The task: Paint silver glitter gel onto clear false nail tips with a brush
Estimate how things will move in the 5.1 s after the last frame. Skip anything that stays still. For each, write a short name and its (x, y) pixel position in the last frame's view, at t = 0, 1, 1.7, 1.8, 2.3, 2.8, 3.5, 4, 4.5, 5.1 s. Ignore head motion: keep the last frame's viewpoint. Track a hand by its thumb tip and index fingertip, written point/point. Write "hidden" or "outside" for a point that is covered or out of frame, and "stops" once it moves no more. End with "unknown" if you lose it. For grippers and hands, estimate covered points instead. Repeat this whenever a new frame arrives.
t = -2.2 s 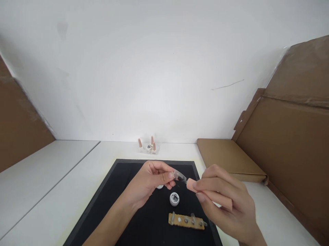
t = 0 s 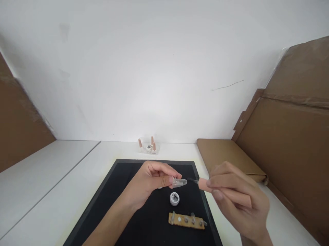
peach-handled nail brush: (221, 191) (224, 185) (230, 184) (229, 183) (230, 182) stops
clear false nail tip on metal stand: (179, 182) (170, 169) (153, 209) (157, 215) (172, 226) (177, 223) (178, 221) (178, 222) (178, 220) (179, 219)
left hand: (179, 178)/(178, 177) (173, 175)/(168, 172) (157, 214)/(154, 213) (159, 219)/(156, 218) (172, 230)/(173, 235) (176, 223)/(176, 229) (173, 226)/(177, 232) (176, 226)/(177, 226) (178, 234)/(177, 225) (178, 239)/(181, 226)
right hand: (210, 184)/(206, 189) (212, 178)/(210, 184) (217, 176)/(219, 188) (217, 174)/(220, 188) (218, 175)/(220, 187) (218, 175)/(221, 186) stops

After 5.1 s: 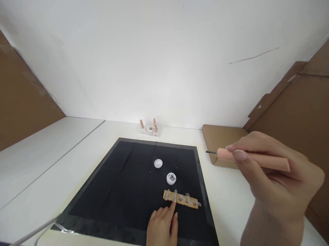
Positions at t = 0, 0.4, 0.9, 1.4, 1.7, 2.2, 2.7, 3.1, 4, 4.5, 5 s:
peach-handled nail brush: (249, 159) (248, 159) (248, 159) (249, 159) (249, 159) (248, 159) (248, 159) (246, 159) (245, 158) (241, 158) (238, 158)
clear false nail tip on metal stand: (181, 199) (181, 199) (181, 199) (181, 199) (183, 199) (184, 199) (185, 199) (185, 200) (189, 206) (183, 210) (160, 185)
left hand: (172, 212)/(176, 202) (173, 212)/(178, 202) (171, 212)/(178, 197) (176, 208)/(180, 196) (176, 206)/(181, 198) (176, 206)/(182, 201) (177, 206)/(182, 198) (178, 206)/(183, 194) (181, 207)/(187, 204) (172, 203)/(182, 198) (158, 185)/(161, 184)
right hand: (230, 150)/(232, 162) (228, 150)/(230, 160) (229, 150)/(233, 160) (228, 150)/(233, 160) (228, 151)/(234, 161) (228, 151)/(230, 160) (227, 150)/(230, 159) (227, 151)/(231, 162) (226, 153)/(232, 164) (225, 154)/(228, 162) (224, 153)/(226, 164)

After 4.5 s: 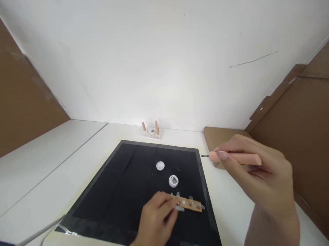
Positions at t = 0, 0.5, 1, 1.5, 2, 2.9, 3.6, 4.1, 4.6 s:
peach-handled nail brush: (232, 158) (230, 158) (227, 157) (225, 156) (225, 157) (237, 166) (232, 169) (229, 173) (218, 175)
clear false nail tip on metal stand: (179, 208) (159, 185) (160, 183) (160, 182) stops
small white jar of silver glitter gel: (173, 181) (173, 181) (173, 181) (173, 181) (174, 145) (169, 142) (172, 145) (176, 146) (175, 148)
left hand: (171, 203)/(180, 199) (158, 186)/(161, 185) (154, 184)/(166, 171) (168, 186)/(179, 172) (173, 152)/(176, 133) (161, 132)/(171, 130) (165, 129)/(173, 134) (167, 140)/(177, 128) (169, 147)/(180, 128)
right hand: (218, 154)/(220, 162) (217, 154)/(219, 164) (216, 153)/(216, 164) (214, 151)/(213, 162) (214, 153)/(215, 165) (219, 158)/(213, 159) (213, 163)/(208, 158) (211, 169)/(203, 162) (208, 164)/(194, 160)

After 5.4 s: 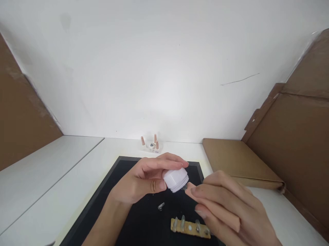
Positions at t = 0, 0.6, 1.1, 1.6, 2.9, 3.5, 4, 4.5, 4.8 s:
peach-handled nail brush: (210, 204) (204, 187) (210, 184) (222, 188) (206, 188) (206, 184) (216, 181) (221, 181) (221, 182)
small white jar of silver glitter gel: (176, 179) (175, 180) (171, 176) (172, 176) (176, 182) (176, 183) (176, 182) (171, 176) (172, 171)
left hand: (170, 185)/(182, 168) (170, 184)/(180, 170) (165, 181)/(172, 162) (167, 184)/(173, 162) (170, 191)/(179, 168) (171, 191)/(180, 169) (169, 190)/(179, 171) (163, 189)/(167, 167) (169, 181)/(171, 164)
right hand: (199, 200)/(190, 195) (194, 184)/(188, 198) (208, 179)/(197, 183) (220, 188)/(208, 184) (200, 184)/(192, 198) (203, 172)/(194, 190) (214, 168)/(202, 181) (217, 165)/(211, 183) (218, 166)/(211, 187)

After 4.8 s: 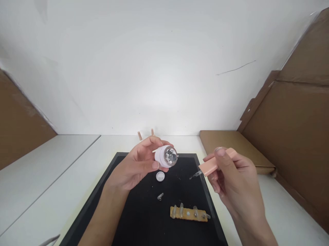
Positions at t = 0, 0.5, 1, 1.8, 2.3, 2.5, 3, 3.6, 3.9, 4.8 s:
peach-handled nail brush: (214, 163) (210, 160) (218, 153) (231, 159) (233, 159) (233, 160) (234, 160) (226, 162) (212, 164) (222, 168)
clear false nail tip on metal stand: (160, 196) (160, 196) (160, 196) (160, 196) (160, 196) (160, 200) (156, 171) (183, 156) (180, 160) (181, 162)
small white jar of silver glitter gel: (167, 156) (171, 154) (181, 170) (181, 187) stops
left hand: (164, 165)/(165, 149) (174, 162)/(169, 150) (182, 178)/(180, 167) (175, 198)/(182, 176) (153, 210)/(156, 203) (159, 205)/(161, 203) (162, 175)/(159, 176) (181, 161)/(182, 163) (179, 164)/(180, 166) (176, 163)/(177, 167)
right hand: (212, 148)/(206, 169) (206, 146)/(203, 167) (212, 145)/(208, 159) (224, 151)/(220, 167) (225, 151)/(219, 165) (224, 152)/(218, 166) (225, 151)/(218, 166) (218, 164)/(210, 157) (205, 166)/(199, 156) (212, 169)/(204, 162)

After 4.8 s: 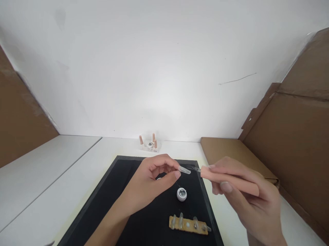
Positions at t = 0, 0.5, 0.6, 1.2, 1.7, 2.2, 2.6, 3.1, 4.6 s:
peach-handled nail brush: (225, 179) (216, 184) (217, 183) (215, 180) (218, 180) (226, 181) (216, 183) (213, 181) (219, 182)
clear false nail tip on metal stand: (185, 170) (184, 168) (184, 168) (180, 165) (178, 166) (179, 167) (185, 171) (187, 174) (187, 176)
left hand: (180, 172)/(181, 175) (181, 173)/(180, 176) (180, 173)/(179, 176) (177, 169)/(177, 172) (173, 167)/(176, 169) (169, 166)/(175, 170) (173, 168)/(181, 172) (174, 171)/(183, 175) (176, 174)/(184, 176)
right hand: (215, 179)/(209, 172) (207, 186)/(198, 178) (208, 184)/(199, 176) (205, 181)/(200, 174) (208, 184)/(207, 181) (210, 180)/(207, 184) (204, 183)/(202, 187) (203, 180)/(201, 183) (207, 181)/(203, 185)

